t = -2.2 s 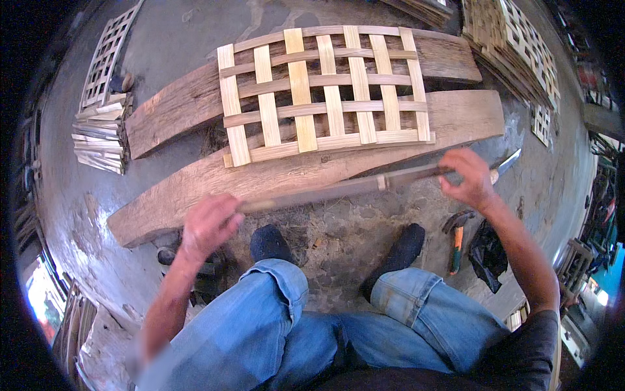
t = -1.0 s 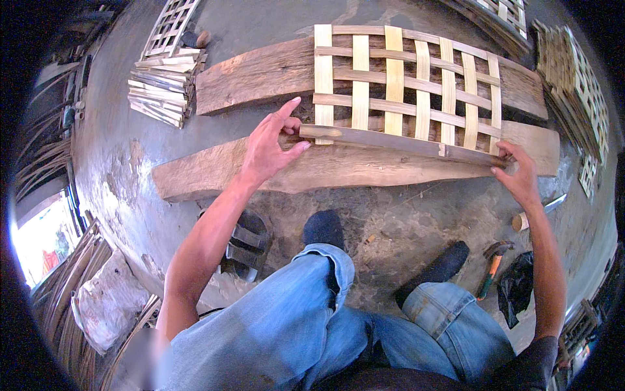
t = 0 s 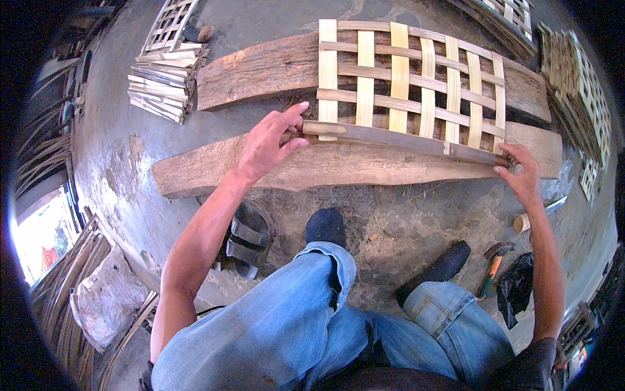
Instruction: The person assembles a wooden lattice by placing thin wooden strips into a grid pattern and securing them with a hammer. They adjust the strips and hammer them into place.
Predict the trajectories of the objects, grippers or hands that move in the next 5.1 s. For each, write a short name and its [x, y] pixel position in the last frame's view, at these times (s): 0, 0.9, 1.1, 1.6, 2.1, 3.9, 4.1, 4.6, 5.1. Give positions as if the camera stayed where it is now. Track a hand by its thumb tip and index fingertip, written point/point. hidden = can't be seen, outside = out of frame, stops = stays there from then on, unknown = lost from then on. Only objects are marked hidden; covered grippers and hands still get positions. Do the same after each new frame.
dark bamboo strip: [412, 142] [414, 143] [414, 142] [413, 144] [411, 144] [411, 144] [412, 143] [412, 141] [439, 119]
left hand: [303, 144]/[303, 101] [299, 139]/[293, 106] [300, 137]/[296, 114] [299, 140]/[295, 121] [304, 144]/[303, 119] [303, 143]/[301, 124] [305, 146]/[303, 116] [330, 150]/[315, 109] [337, 144]/[317, 107]
right hand: [500, 171]/[502, 144] [506, 176]/[510, 153] [503, 172]/[505, 156] [502, 171]/[505, 156] [506, 174]/[509, 156] [510, 171]/[510, 156] [511, 171]/[511, 155] [440, 155]/[438, 129] [459, 146]/[459, 127]

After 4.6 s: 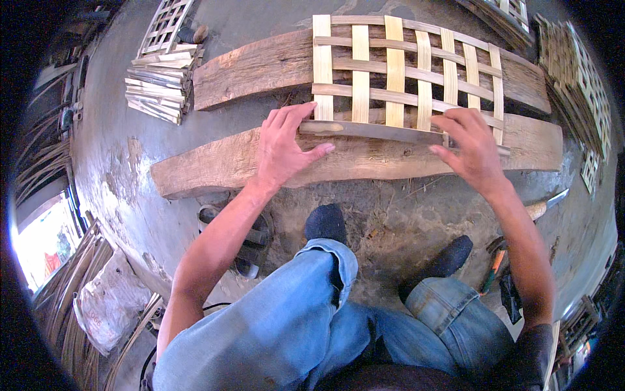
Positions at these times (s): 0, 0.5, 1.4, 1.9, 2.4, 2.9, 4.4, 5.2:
dark bamboo strip: [412, 135] [439, 113] [435, 115] [434, 115] [434, 115] [434, 117] [419, 139] [413, 137]
left hand: [329, 146]/[313, 104] [336, 139]/[315, 102] [331, 134]/[317, 102] [330, 134]/[318, 102] [328, 135]/[318, 101] [328, 135]/[316, 103] [302, 133]/[301, 113] [296, 129]/[295, 113]
right hand: [441, 149]/[438, 123] [460, 140]/[460, 120] [456, 138]/[457, 121] [455, 139]/[456, 121] [454, 138]/[457, 122] [455, 140]/[455, 122] [519, 159]/[520, 149] [506, 162]/[507, 154]

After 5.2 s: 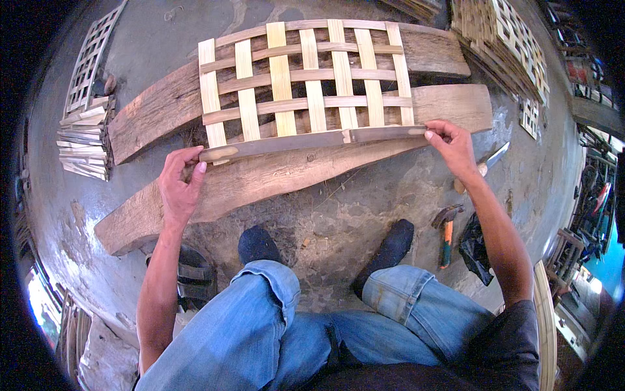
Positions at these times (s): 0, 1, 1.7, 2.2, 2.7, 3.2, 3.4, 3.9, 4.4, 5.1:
dark bamboo strip: [316, 140] [315, 140] [315, 140] [316, 144] [316, 144] [316, 144] [318, 142] [318, 150] [349, 204] [349, 204]
left hand: [202, 164]/[198, 148] [211, 166]/[205, 153] [205, 166]/[201, 153] [201, 171]/[197, 158] [201, 170]/[196, 158] [203, 169]/[199, 156] [203, 169]/[199, 156] [198, 176]/[194, 167] [251, 195]/[254, 178] [312, 141]/[321, 116]
right hand: [428, 135]/[428, 126] [432, 131]/[431, 123] [427, 132]/[427, 124] [422, 135]/[422, 128] [421, 135]/[421, 128] [421, 136]/[422, 130] [421, 135]/[423, 130] [425, 137]/[427, 133] [456, 185]/[462, 189] [473, 203]/[478, 194]

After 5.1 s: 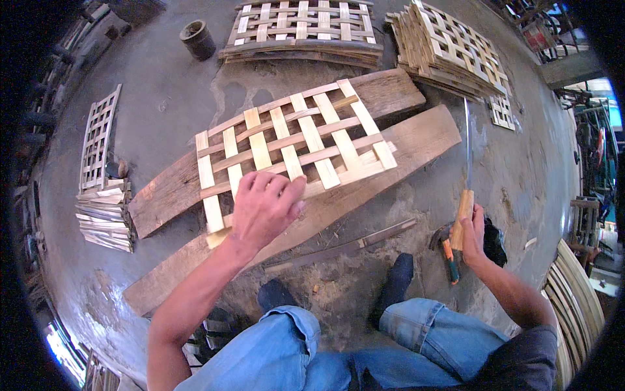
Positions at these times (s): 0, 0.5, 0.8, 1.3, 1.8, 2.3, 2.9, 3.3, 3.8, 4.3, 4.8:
woven bamboo lattice: [290, 152] [285, 148] [286, 114] [272, 78] [293, 102] [291, 105] [283, 91] [283, 115] [291, 152] [295, 155] [298, 149]
machete with wooden handle: [468, 181] [436, 173] [436, 156] [447, 109] [469, 96] [456, 108] [485, 152] [473, 204] [459, 215] stops
pale bamboo strip: [301, 193] [301, 193] [301, 193] [301, 193] [301, 193] [301, 193] [301, 193] [301, 193] [301, 193] [301, 193] [274, 212]
left hand: [298, 202]/[300, 181] [295, 207]/[304, 187] [275, 152]/[283, 132] [243, 71]/[238, 61] [274, 86]/[266, 80] [276, 87]/[264, 83] [260, 65]/[254, 54] [289, 133]/[285, 119] [308, 214]/[305, 189] [205, 231]/[196, 217] [220, 246]/[214, 232]
right hand: [462, 215]/[466, 205] [431, 220]/[435, 201] [434, 209]/[442, 180] [445, 182]/[461, 129] [474, 163]/[482, 105] [469, 165]/[475, 116] [474, 191]/[489, 166] [470, 216]/[483, 200] [400, 137]/[386, 142] [377, 167]/[382, 148] [388, 156]/[387, 139]

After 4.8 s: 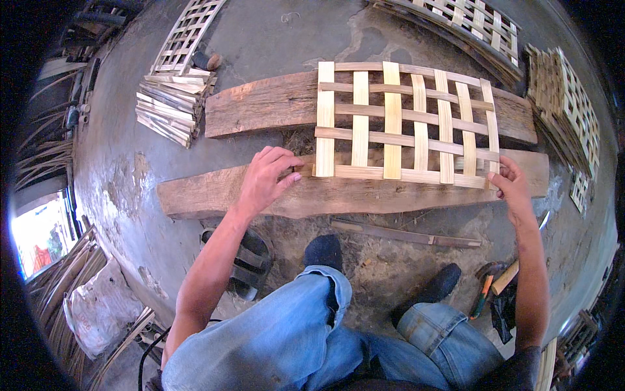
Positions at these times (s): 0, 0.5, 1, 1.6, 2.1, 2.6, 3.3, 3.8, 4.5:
left hand: [297, 179]/[298, 162] [307, 180]/[307, 164] [305, 178]/[307, 169] [307, 188]/[306, 167] [308, 182]/[309, 164] [307, 181]/[307, 163] [303, 179]/[304, 160] [297, 169]/[302, 153] [328, 240]/[337, 231]
right hand: [491, 174]/[494, 158] [492, 173]/[494, 156] [489, 176]/[495, 158] [488, 174]/[492, 155] [487, 176]/[492, 158] [481, 179]/[489, 161] [478, 177]/[486, 160] [416, 376]/[396, 359] [465, 255]/[464, 242]

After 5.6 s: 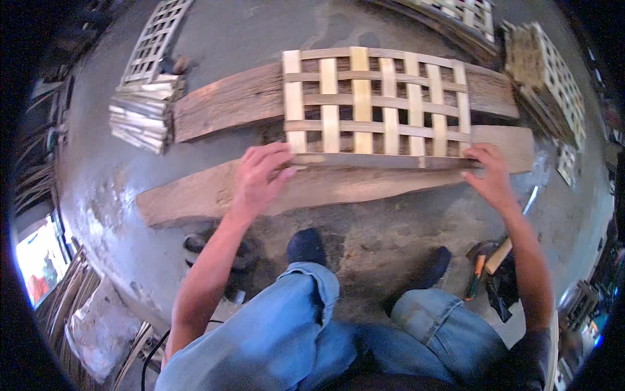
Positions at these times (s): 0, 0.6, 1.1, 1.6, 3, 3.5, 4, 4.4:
dark bamboo strip: [389, 160] [384, 158] [373, 156] [369, 157] [383, 149] [372, 156] stops
left hand: [291, 172]/[289, 153] [276, 168]/[274, 150] [267, 169]/[263, 143] [270, 171]/[268, 135] [275, 163]/[273, 126] [269, 165]/[264, 131] [267, 167]/[264, 134] [262, 168]/[262, 147]
right hand: [468, 172]/[469, 154] [480, 164]/[478, 157] [469, 165]/[468, 153] [470, 164]/[470, 154] [482, 161]/[480, 147] [468, 169]/[469, 156] [474, 161]/[470, 154] [473, 160]/[470, 154]

